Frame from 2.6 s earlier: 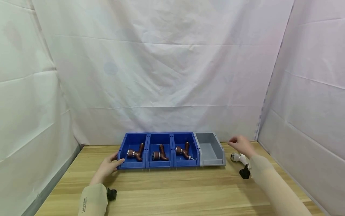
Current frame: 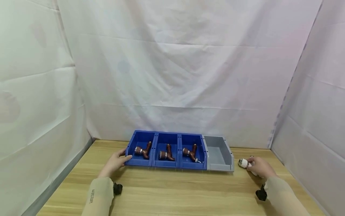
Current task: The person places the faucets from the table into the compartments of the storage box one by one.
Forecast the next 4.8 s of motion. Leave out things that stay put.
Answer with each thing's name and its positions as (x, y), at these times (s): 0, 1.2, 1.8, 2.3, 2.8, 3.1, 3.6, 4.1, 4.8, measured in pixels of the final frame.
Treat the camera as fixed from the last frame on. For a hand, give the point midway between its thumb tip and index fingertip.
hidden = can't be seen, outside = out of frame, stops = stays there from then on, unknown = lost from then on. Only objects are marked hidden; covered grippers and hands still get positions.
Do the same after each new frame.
white faucet: (249, 165) (251, 165) (252, 165) (253, 164) (254, 163) (255, 162) (255, 162) (255, 160) (254, 158)
right hand: (249, 166) (250, 167) (252, 166) (253, 166) (254, 164) (255, 164) (255, 163) (255, 162) (253, 160)

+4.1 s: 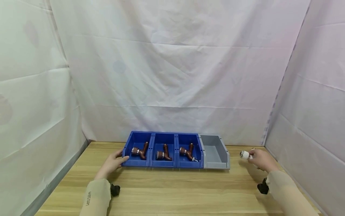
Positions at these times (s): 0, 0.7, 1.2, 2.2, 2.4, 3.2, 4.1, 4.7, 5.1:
white faucet: (250, 157) (249, 155) (249, 154) (252, 154) (252, 154) (253, 152) (253, 150) (252, 149) (249, 148)
right hand: (250, 159) (249, 158) (249, 157) (252, 156) (252, 156) (253, 155) stops

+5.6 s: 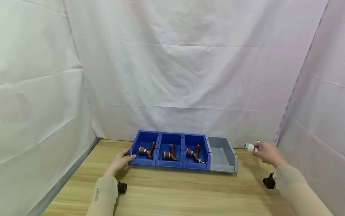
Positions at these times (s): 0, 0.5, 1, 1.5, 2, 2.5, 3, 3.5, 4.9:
white faucet: (255, 149) (254, 149) (253, 149) (251, 147) (249, 146) (247, 145) (245, 145) (241, 144) (236, 142)
right hand: (255, 152) (253, 152) (252, 151) (250, 149) (248, 149) (246, 148) (244, 147) (241, 146) (235, 145)

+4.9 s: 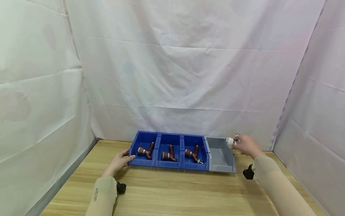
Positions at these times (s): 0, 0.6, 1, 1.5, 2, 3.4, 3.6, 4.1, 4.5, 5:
white faucet: (234, 143) (231, 143) (229, 143) (226, 144) (224, 144) (220, 147) (219, 147) (219, 148) stops
right hand: (234, 145) (230, 146) (228, 145) (225, 145) (224, 146) (218, 148) (218, 149) (218, 150) (218, 150) (217, 153)

